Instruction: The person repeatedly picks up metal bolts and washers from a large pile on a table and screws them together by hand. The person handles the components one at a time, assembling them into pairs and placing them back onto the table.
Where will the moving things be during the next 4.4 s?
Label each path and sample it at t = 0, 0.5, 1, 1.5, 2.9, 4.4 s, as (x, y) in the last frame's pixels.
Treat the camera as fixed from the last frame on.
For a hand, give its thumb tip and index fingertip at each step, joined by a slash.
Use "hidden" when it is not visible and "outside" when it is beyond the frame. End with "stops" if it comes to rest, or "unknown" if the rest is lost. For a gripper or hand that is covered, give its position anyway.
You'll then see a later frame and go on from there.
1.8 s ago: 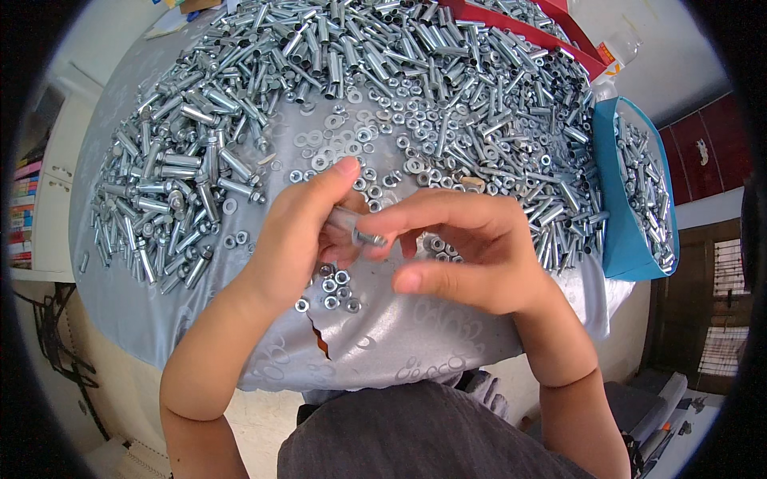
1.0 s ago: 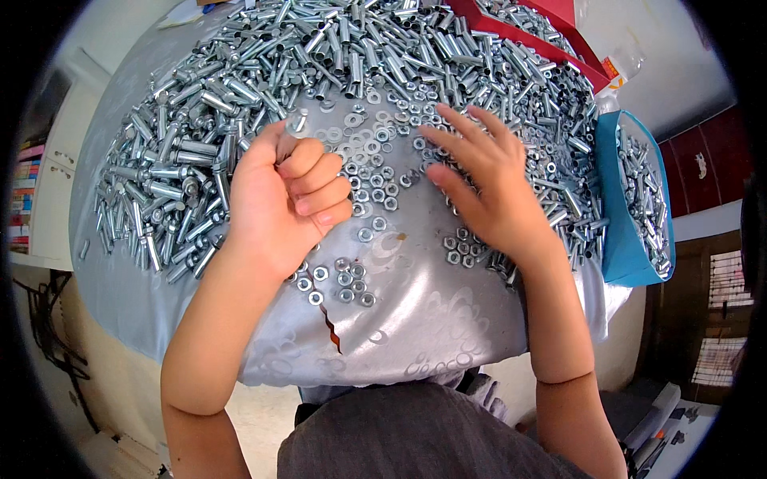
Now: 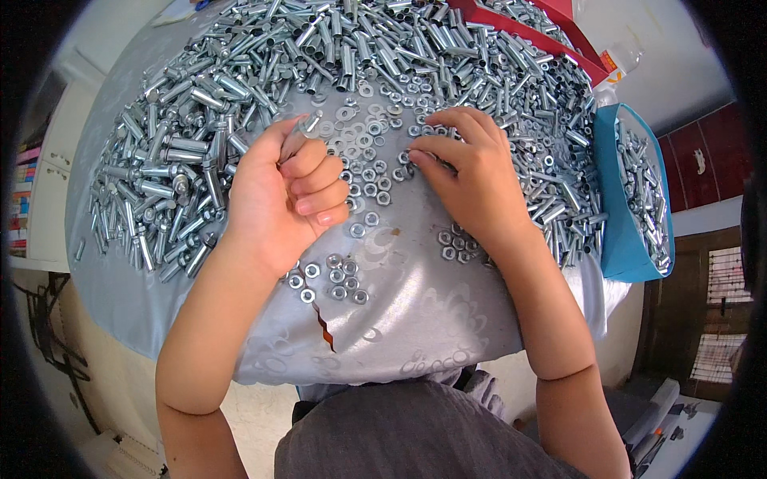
steel sleeve anchor bolt: (296, 139) (338, 159) (369, 189) (379, 206) stops
small steel lock washer: hidden (419, 164) (417, 197) (417, 209) (401, 208) (403, 202)
left hand: (298, 120)/(276, 179) (337, 133)/(299, 194) (363, 151)/(319, 213) (378, 165)/(352, 218) (376, 166)/(333, 220) (376, 166)/(342, 219)
right hand: (424, 157)/(425, 146) (429, 171)/(431, 163) (425, 197)/(416, 190) (426, 205)/(420, 210) (432, 221)/(424, 216) (415, 220)/(418, 187)

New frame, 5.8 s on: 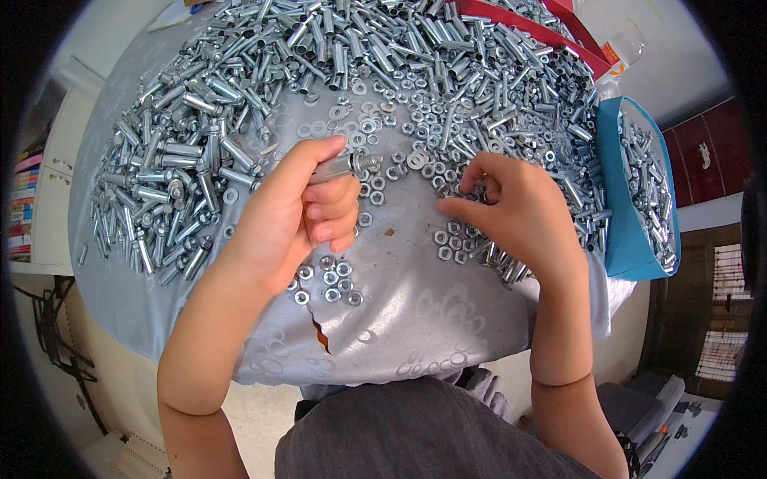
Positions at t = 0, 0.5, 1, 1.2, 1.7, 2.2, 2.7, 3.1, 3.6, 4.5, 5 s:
steel sleeve anchor bolt: (337, 168) (362, 192) (374, 205) (382, 219) (381, 212) (385, 215) (387, 222) (385, 215) (394, 232) (402, 239) hidden
small steel lock washer: (357, 163) (381, 192) (392, 205) (401, 221) (400, 213) (404, 218) (408, 223) (406, 219) hidden hidden hidden
steel hex nut: hidden (423, 204) (412, 205) (415, 223) (415, 216) (415, 220) (420, 223) (414, 221) hidden hidden hidden
left hand: (334, 136)/(291, 200) (355, 159)/(321, 213) (365, 168)/(336, 227) (372, 172)/(340, 241) (365, 165)/(344, 236) (369, 170)/(344, 244) (374, 176)/(350, 245) (372, 170)/(347, 241) (384, 184)/(355, 253) (404, 243)/(364, 245) (169, 109)/(216, 147)
right hand: (461, 207)/(480, 195) (432, 227)/(440, 194) (417, 224)/(429, 199) (414, 212)/(418, 217) (419, 243)/(431, 200) (412, 245)/(427, 210) (414, 247)/(428, 217) (414, 241)/(430, 216) (407, 258)/(421, 229) (414, 234)/(434, 281) (474, 143)/(472, 214)

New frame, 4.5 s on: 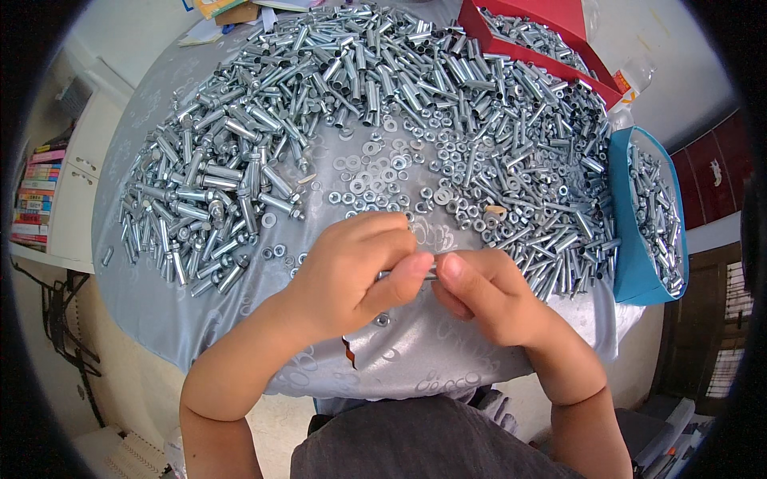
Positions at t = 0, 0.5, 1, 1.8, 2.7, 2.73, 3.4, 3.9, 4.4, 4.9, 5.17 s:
steel sleeve anchor bolt: hidden hidden hidden hidden (581, 210) (582, 209) (586, 215) (570, 196) (543, 197) (536, 188) (499, 228)
left hand: (431, 272)/(395, 272) (217, 136)/(264, 177) (240, 111)/(289, 159) (304, 134)/(354, 204) (323, 151)/(359, 216) (325, 152)/(359, 216) (337, 157)/(360, 218) (357, 171)/(372, 223) (380, 189)/(389, 234) (398, 202)/(406, 236) (417, 218)/(432, 238)
right hand: (440, 265)/(455, 305) (494, 183)/(490, 247) (546, 162)/(538, 164) (573, 172)/(574, 152) (582, 220)/(587, 213) (582, 219)/(587, 212) (584, 223)/(587, 211) (575, 206)/(571, 196) (548, 202)/(554, 194) (536, 195)/(543, 187) (510, 239)/(519, 224)

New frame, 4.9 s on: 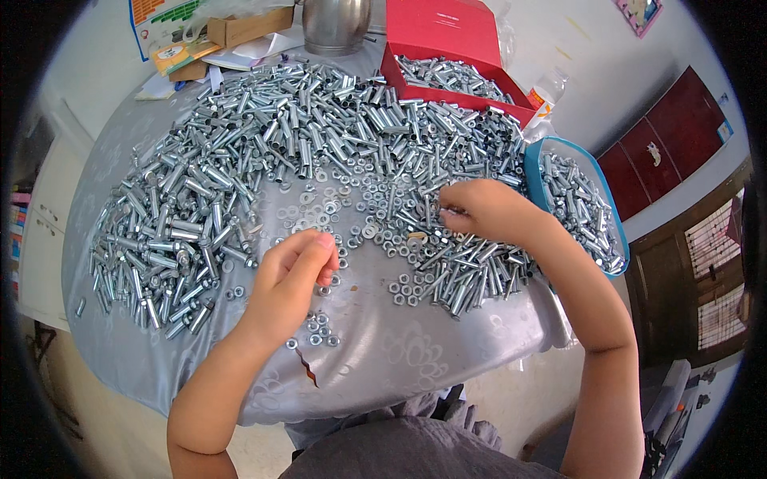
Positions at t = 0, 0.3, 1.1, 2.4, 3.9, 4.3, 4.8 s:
steel sleeve anchor bolt: (451, 211) (411, 248) (383, 256) (297, 231) (351, 272) (357, 272) (356, 276)
left hand: (327, 238)/(338, 266) (341, 248)/(359, 264) (348, 257)/(364, 267) (285, 216)/(281, 264) (340, 246)/(326, 299) (345, 239)/(333, 301) (341, 244)/(328, 309)
right hand: (450, 217)/(457, 209) (422, 255)/(427, 242) (398, 281)/(405, 225) (401, 237)/(406, 217) (375, 258)/(374, 261) (369, 267)/(362, 274) (381, 254)/(373, 283)

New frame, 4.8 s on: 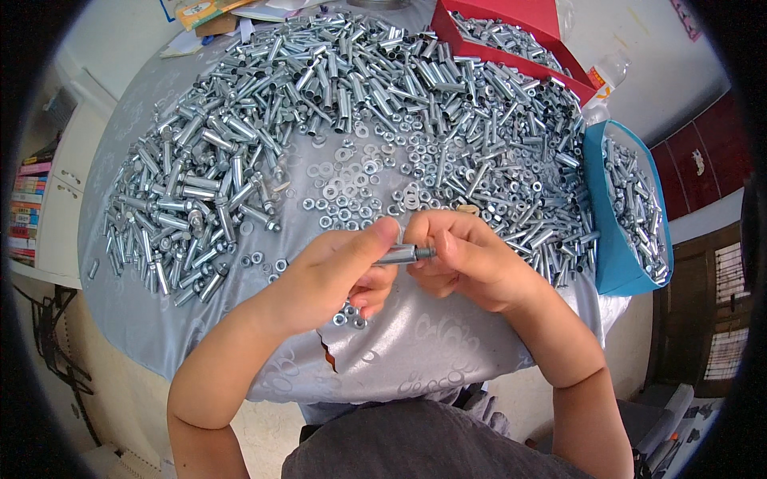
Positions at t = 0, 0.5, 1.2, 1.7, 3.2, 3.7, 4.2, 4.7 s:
steel sleeve anchor bolt: (399, 254) (401, 254) (415, 254) (423, 261) (369, 207) (369, 210) (372, 211) (378, 215)
flat steel washer: (433, 251) (435, 252) (439, 252) hidden (391, 283) stops
left hand: (384, 213)/(360, 290) (390, 219)/(376, 284) (398, 237)/(381, 290) (407, 252)/(393, 288) (350, 179)/(329, 248) (350, 183)/(332, 251) (356, 187)/(337, 252) (361, 190)/(342, 254)
right hand: (433, 231)/(418, 264) (426, 217)/(406, 253) (502, 178)/(411, 191) (449, 217)/(402, 205) (442, 224)/(430, 230) (416, 296)/(411, 282) (406, 294)/(407, 275) (403, 290)/(405, 275)

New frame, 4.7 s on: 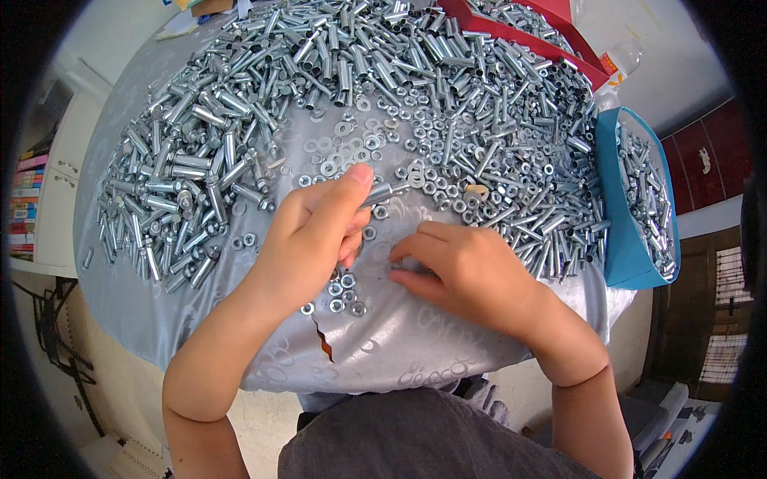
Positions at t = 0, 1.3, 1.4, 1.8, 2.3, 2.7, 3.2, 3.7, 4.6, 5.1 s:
steel sleeve anchor bolt: (380, 193) (379, 193) (380, 193) (380, 193) (382, 195) (382, 196) (384, 198) (383, 197) (407, 235) (415, 246)
flat steel washer: (394, 266) (387, 278) (391, 270) (411, 234) (419, 226) (430, 236) (435, 227) (440, 217) (437, 227) (450, 236)
left hand: (361, 166)/(339, 236) (364, 168)/(338, 236) (362, 167)/(337, 236) (361, 168)/(335, 237) (366, 169)/(343, 241) (366, 171)/(346, 241) (369, 172)/(345, 242) (370, 172)/(346, 241) (391, 200)/(367, 275) (386, 215)/(401, 258)
right hand: (406, 275)/(408, 259) (406, 282)/(412, 272) (409, 283)/(414, 275) (425, 242)/(426, 241) (431, 229)/(430, 235) (429, 216)/(433, 235) (424, 220)/(447, 251) (439, 207)/(440, 216) (438, 217)/(432, 226) (451, 233)/(448, 231)

